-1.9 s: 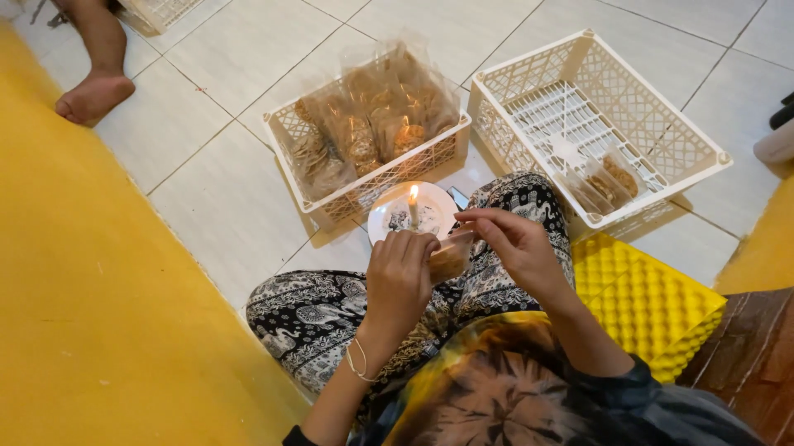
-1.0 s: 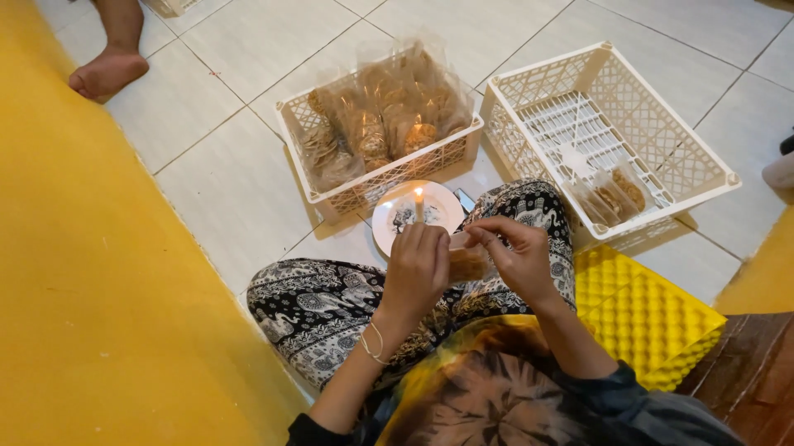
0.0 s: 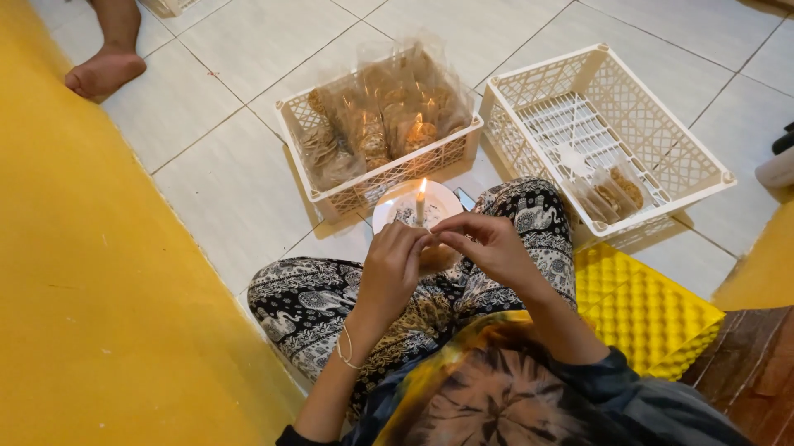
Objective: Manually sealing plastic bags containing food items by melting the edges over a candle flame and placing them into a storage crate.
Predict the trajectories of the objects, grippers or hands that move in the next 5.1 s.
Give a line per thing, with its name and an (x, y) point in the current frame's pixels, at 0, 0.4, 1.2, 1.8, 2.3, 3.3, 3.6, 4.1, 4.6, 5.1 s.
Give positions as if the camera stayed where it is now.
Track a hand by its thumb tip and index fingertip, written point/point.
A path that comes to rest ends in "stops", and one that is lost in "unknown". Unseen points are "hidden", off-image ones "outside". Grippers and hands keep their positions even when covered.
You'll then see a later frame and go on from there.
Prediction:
clear plastic bag of round crackers: (437, 255) (442, 262) (445, 260) (442, 257) (445, 262) (448, 271) (450, 284) (452, 268) (438, 257) (434, 273)
left hand: (425, 237)/(431, 245) (428, 240)/(431, 247) (421, 246)/(425, 242) (411, 243)/(410, 243) (432, 237)/(431, 232) (443, 258)/(447, 260) (444, 258)/(449, 259) (443, 252)/(443, 256) (419, 246)/(422, 254) (420, 244)/(420, 252)
right hand: (444, 237)/(431, 230) (456, 230)/(445, 232) (479, 227)/(465, 228) (472, 223)/(459, 227) (445, 234)/(432, 234) (456, 260)/(447, 247) (450, 259)/(447, 256) (464, 240)/(453, 245) (471, 239)/(453, 233) (447, 248)/(429, 249)

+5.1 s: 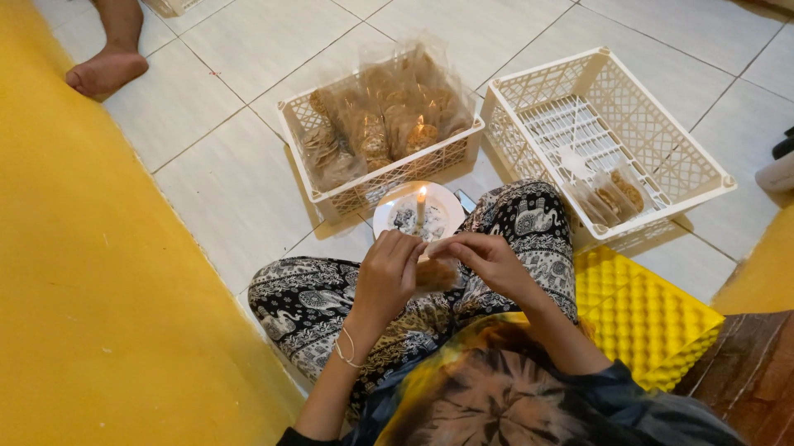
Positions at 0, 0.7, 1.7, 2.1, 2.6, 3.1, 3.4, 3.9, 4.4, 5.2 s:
clear plastic bag of round crackers: (435, 271) (433, 256) (422, 237) (424, 232) (424, 235) (424, 235) (425, 234) stops
left hand: (422, 243)/(422, 251) (396, 237)/(402, 234) (377, 215)/(384, 221) (379, 213)/(388, 218) (380, 217)/(387, 221) (379, 218)/(386, 222) (380, 217)/(388, 221) (383, 213)/(390, 218) (386, 208)/(394, 214) (392, 210)/(400, 216)
right hand: (449, 246)/(431, 248) (448, 222)/(437, 233) (422, 193)/(418, 204) (424, 189)/(421, 200) (424, 192)/(419, 204) (423, 192)/(420, 206) (425, 193)/(421, 205) (428, 191)/(423, 203) (432, 192)/(426, 202) (438, 192)/(435, 196)

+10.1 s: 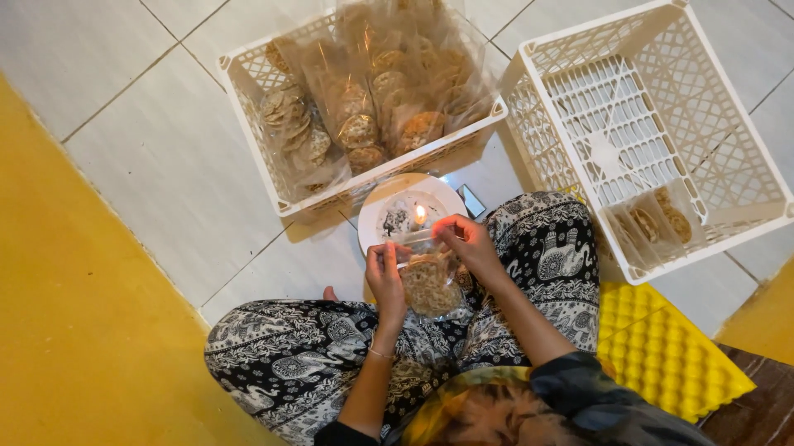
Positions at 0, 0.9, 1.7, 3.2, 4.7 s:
right hand: (436, 229)/(434, 234) (438, 227)/(434, 236) (434, 221)/(430, 233) (451, 221)/(446, 233) (438, 232)/(434, 243)

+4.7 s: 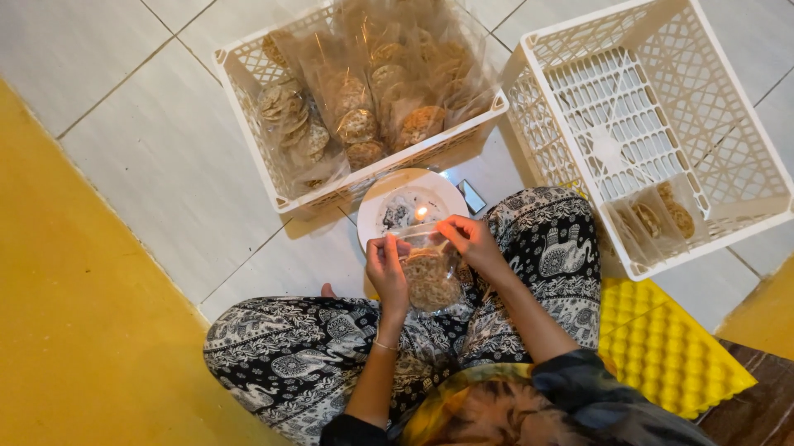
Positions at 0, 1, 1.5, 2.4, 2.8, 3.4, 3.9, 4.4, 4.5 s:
clear plastic bag of round crackers: (431, 271) (428, 268) (430, 267) (438, 274) (442, 281) (446, 289) (440, 281) (433, 271) (432, 269)
left hand: (387, 235)/(397, 245) (386, 229)/(397, 239) (388, 228)/(399, 238) (401, 233)/(409, 243) (408, 238)/(416, 250) (426, 245)/(430, 254) (410, 240)/(416, 247) (396, 233)/(403, 241) (395, 232)/(402, 241)
right hand: (436, 228)/(431, 239) (440, 216)/(433, 230) (442, 214)/(436, 228) (451, 220)/(448, 220) (445, 235)/(446, 236) (444, 248)/(442, 244) (442, 236)/(438, 234) (440, 228)/(438, 238) (440, 226)/(437, 239)

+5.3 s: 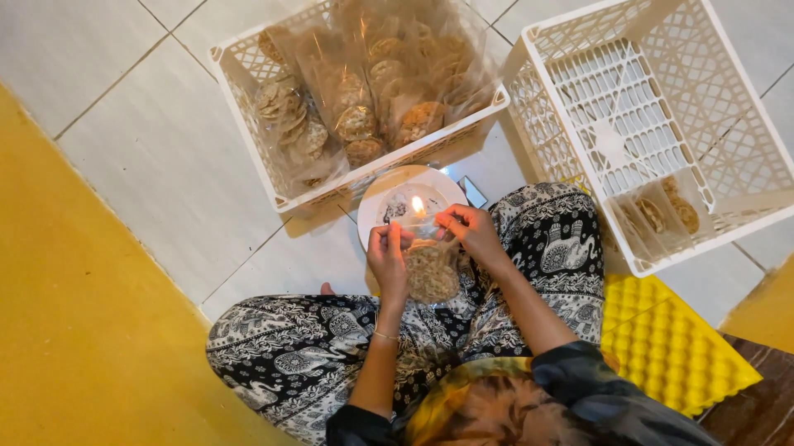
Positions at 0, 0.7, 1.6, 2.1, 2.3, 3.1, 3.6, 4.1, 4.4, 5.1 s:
clear plastic bag of round crackers: (432, 264) (434, 263) (447, 285) (450, 289) (450, 290) (440, 276) (434, 266) stops
left hand: (392, 223)/(400, 232) (401, 222)/(408, 231) (429, 242)/(433, 252) (431, 245)/(436, 254) (432, 243)/(437, 252) (410, 231)/(415, 244) (406, 223)/(413, 236) (403, 218)/(410, 231) (404, 218)/(410, 230) (411, 220)/(416, 231)
right hand: (436, 214)/(436, 230) (445, 211)/(443, 227) (453, 244)/(457, 252) (447, 246)/(447, 248) (445, 243)/(447, 248) (442, 234)/(441, 236) (436, 226)/(435, 230) (439, 223)/(437, 228) (439, 221)/(437, 227) (446, 221)/(443, 226)

